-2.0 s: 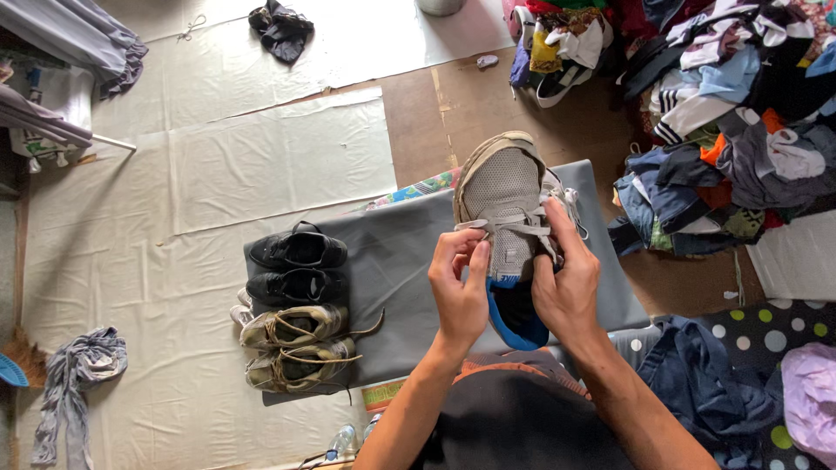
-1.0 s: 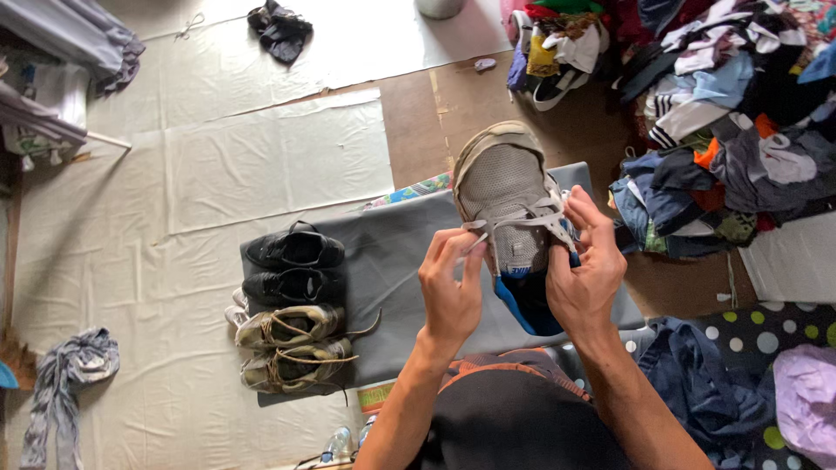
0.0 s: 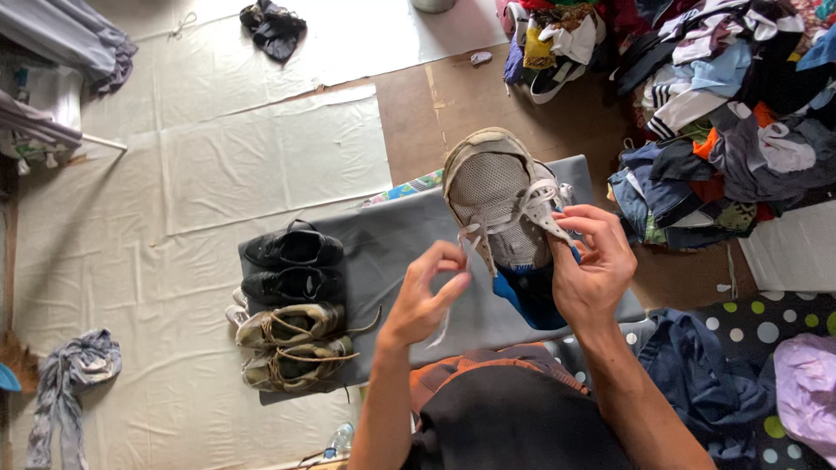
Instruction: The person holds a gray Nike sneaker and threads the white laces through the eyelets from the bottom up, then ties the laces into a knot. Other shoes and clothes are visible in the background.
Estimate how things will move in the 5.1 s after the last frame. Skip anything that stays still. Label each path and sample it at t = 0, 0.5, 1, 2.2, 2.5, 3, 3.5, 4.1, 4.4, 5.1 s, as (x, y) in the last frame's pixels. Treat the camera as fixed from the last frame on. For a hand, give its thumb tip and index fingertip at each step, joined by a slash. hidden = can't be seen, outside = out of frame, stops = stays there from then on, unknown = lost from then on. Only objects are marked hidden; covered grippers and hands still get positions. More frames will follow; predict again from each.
gray and blue Nike sneaker: (509, 226) (510, 223) (514, 229) (506, 241) (503, 239) (503, 241) (514, 234) (498, 251) (502, 248) (495, 255)
white shoelace: (481, 235) (480, 232) (490, 247) (484, 239) (481, 234) (477, 238) (435, 235) (474, 222) (466, 222) (464, 237)
left hand: (467, 279)/(464, 271) (451, 276)/(445, 287) (478, 286)/(468, 290) (473, 253)/(476, 257) (468, 245)/(459, 236) (467, 251)/(459, 254) (339, 247)/(360, 258) (476, 239)/(475, 210) (445, 229)/(434, 210) (483, 233)/(457, 203)
right hand: (548, 228)/(556, 222) (553, 227)/(562, 220) (558, 224)/(567, 220) (542, 233)/(545, 219) (538, 234)/(540, 220) (538, 236)/(541, 222) (549, 227)/(553, 215) (530, 239)/(532, 222) (536, 237)/(531, 232) (522, 251)/(513, 230)

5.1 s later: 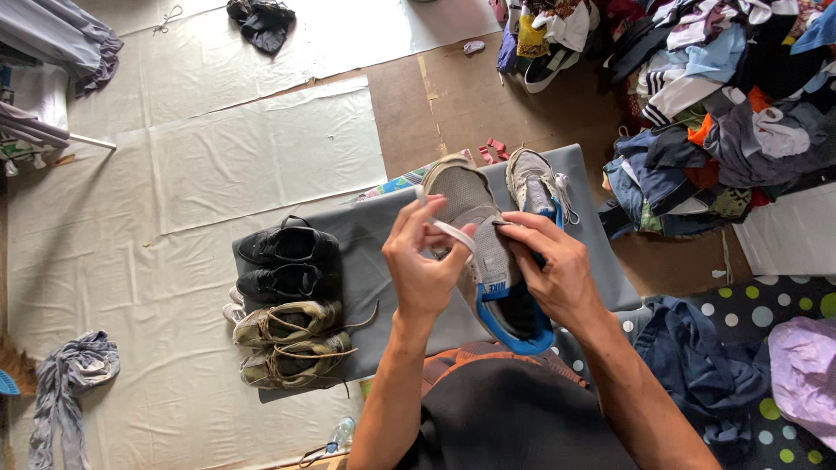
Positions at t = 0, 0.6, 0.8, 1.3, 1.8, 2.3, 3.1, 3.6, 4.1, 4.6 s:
white shoelace: (455, 234) (436, 236) (442, 247) (454, 247) (446, 245) (458, 226) (467, 227) (472, 234) (462, 248) (474, 231)
left hand: (473, 229)/(446, 199) (450, 244)/(451, 222) (434, 257)/(446, 255) (447, 251)/(450, 254) (419, 263)/(442, 253) (434, 240)/(449, 226) (456, 237)/(464, 225) (491, 244)/(479, 233) (473, 261)/(470, 251) (484, 233)/(483, 224)
right hand: (512, 246)/(503, 226) (513, 245)/(500, 226) (512, 245)/(499, 226) (516, 247)/(502, 227) (512, 243)/(512, 212) (517, 237)/(515, 218) (519, 232)/(518, 214) (514, 232)/(511, 214) stops

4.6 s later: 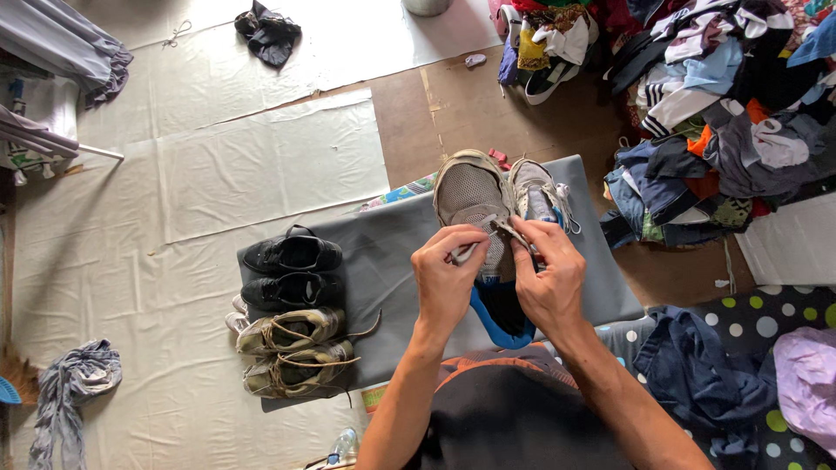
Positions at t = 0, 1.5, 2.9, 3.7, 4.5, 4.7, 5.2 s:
gray and blue Nike sneaker: (486, 245) (471, 251) (477, 241) (468, 235) (456, 235) (469, 241) (445, 235)
white shoelace: (475, 239) (479, 233) (462, 230) (457, 229) (444, 233) (455, 236) (480, 219)
left hand: (485, 241)/(485, 232) (489, 237)/(462, 206) (451, 259)/(440, 263) (446, 262)/(434, 263) (429, 263)/(418, 265) (440, 268)/(429, 270) (418, 263)/(409, 267)
right hand: (515, 240)/(513, 217) (501, 246)/(497, 226) (505, 236)/(514, 230) (513, 231)/(514, 220) (512, 228)/(515, 211) (500, 234)/(511, 241) (562, 206)/(558, 218)

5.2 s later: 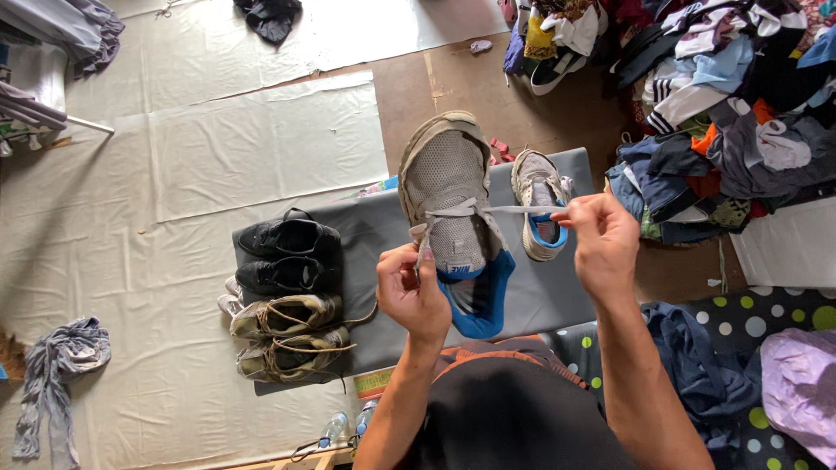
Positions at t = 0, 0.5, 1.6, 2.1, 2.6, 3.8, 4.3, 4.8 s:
gray and blue Nike sneaker: (455, 225) (479, 232) (481, 233) (492, 238) (484, 226) (483, 240) stops
white shoelace: (490, 210) (476, 224) (487, 222) (501, 225) (485, 205) (481, 225) stops
left hand: (426, 253)/(416, 256) (454, 259)/(442, 259) (456, 257)/(446, 258) (461, 258)/(452, 259) (466, 248)/(457, 232) (491, 241)/(480, 227) (476, 253)/(445, 197) (460, 266)/(433, 206)
right hand: (575, 200)/(570, 212) (495, 228)/(500, 216) (517, 223)/(519, 222) (551, 225)/(545, 236) (517, 228)/(529, 211) (513, 234)/(523, 212) (515, 232)/(524, 209) (512, 226)/(509, 218)

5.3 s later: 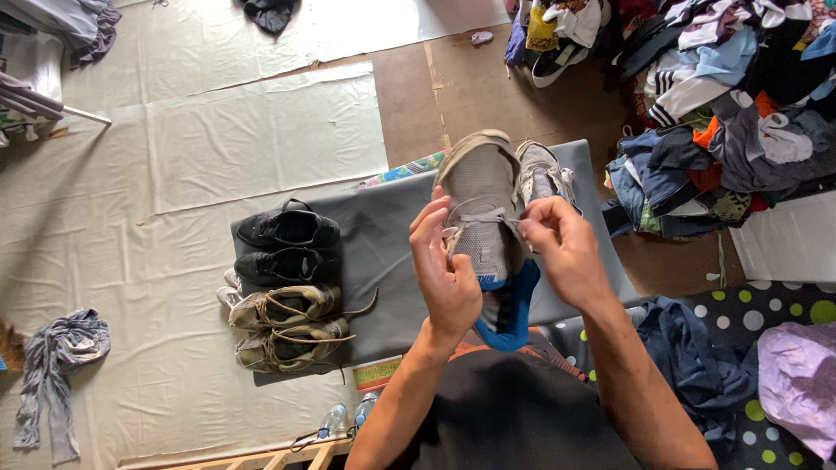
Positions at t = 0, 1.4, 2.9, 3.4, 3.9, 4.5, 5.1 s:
gray and blue Nike sneaker: (483, 235) (494, 222) (443, 228) (482, 231) (485, 231) (485, 231) (493, 236)
left hand: (457, 259)/(447, 207) (471, 240)/(462, 232) (417, 238)/(418, 234) (453, 237)/(453, 221) (458, 237)/(457, 221) (461, 238)/(460, 221) (473, 243)/(468, 222)

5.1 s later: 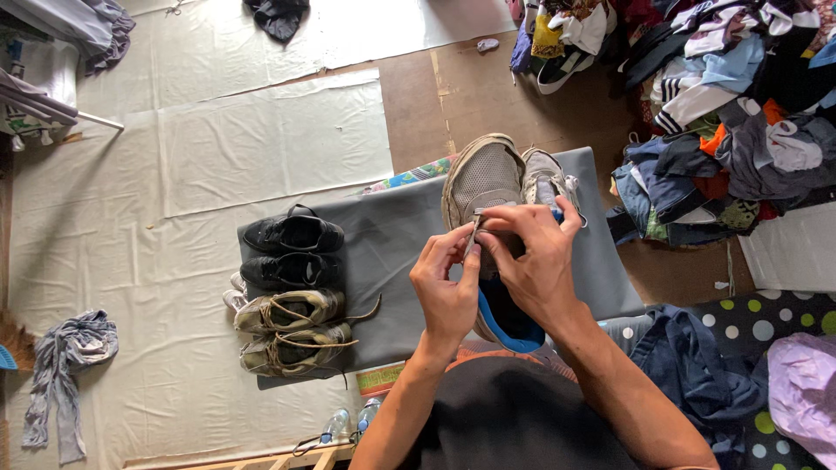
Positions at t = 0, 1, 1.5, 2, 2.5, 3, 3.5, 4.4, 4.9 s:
gray and blue Nike sneaker: (494, 239) (502, 217) (509, 213) (503, 218) (509, 215) (508, 218) (507, 221) (500, 229) (499, 235)
white shoelace: (481, 214) (483, 214) (511, 203) (495, 221) (505, 215) (497, 217) (497, 223) (492, 230) (493, 230)
left hand: (474, 246)/(470, 226) (409, 245)/(418, 244) (447, 245)/(434, 229) (430, 249)/(434, 255) (479, 243)/(471, 226) (455, 251)/(463, 258) (475, 252)/(478, 256) (475, 246)/(476, 247) (480, 246)/(471, 244)
right hand: (482, 238)/(486, 216) (553, 229)/(561, 232) (556, 235)/(563, 238) (563, 233)/(568, 232) (564, 232)/(569, 233) (564, 233)/(566, 232) (556, 228)/(564, 208) (543, 226)/(539, 210) (542, 228)/(537, 213)

